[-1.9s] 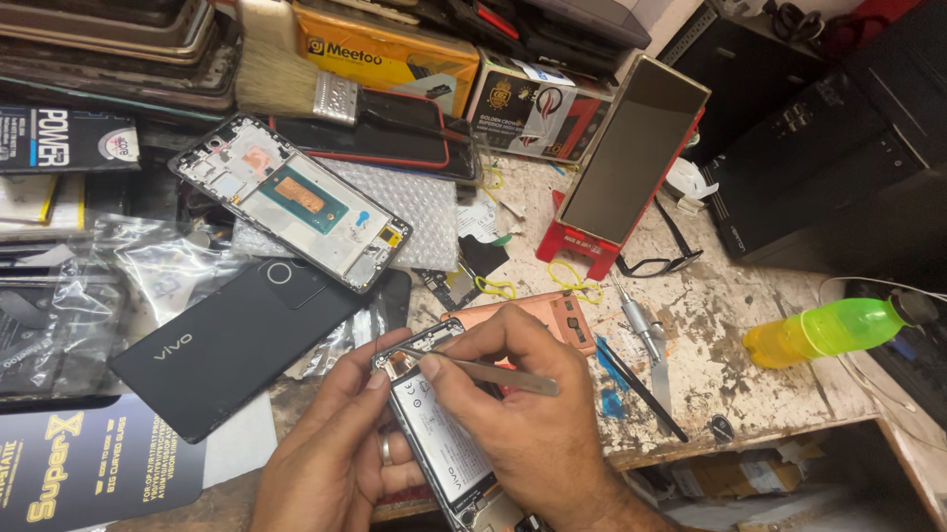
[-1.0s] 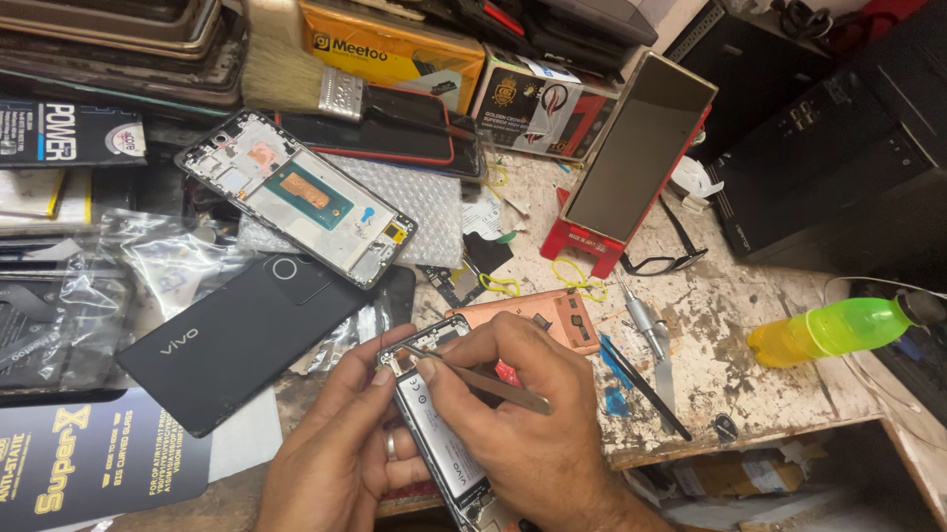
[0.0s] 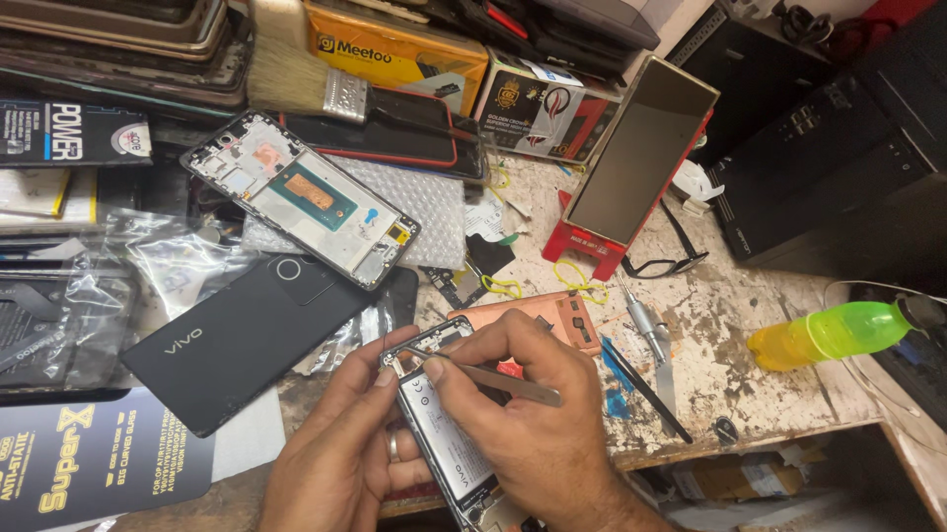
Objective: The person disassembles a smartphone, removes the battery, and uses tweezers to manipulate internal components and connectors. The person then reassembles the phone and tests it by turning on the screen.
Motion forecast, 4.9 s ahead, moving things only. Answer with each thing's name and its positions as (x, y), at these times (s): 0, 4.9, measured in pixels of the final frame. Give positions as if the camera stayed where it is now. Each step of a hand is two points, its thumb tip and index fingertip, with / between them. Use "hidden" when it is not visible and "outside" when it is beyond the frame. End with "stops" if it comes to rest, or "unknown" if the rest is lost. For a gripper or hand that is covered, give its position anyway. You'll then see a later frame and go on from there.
right hand: (437, 372)/(456, 366) (682, 256)/(669, 192)

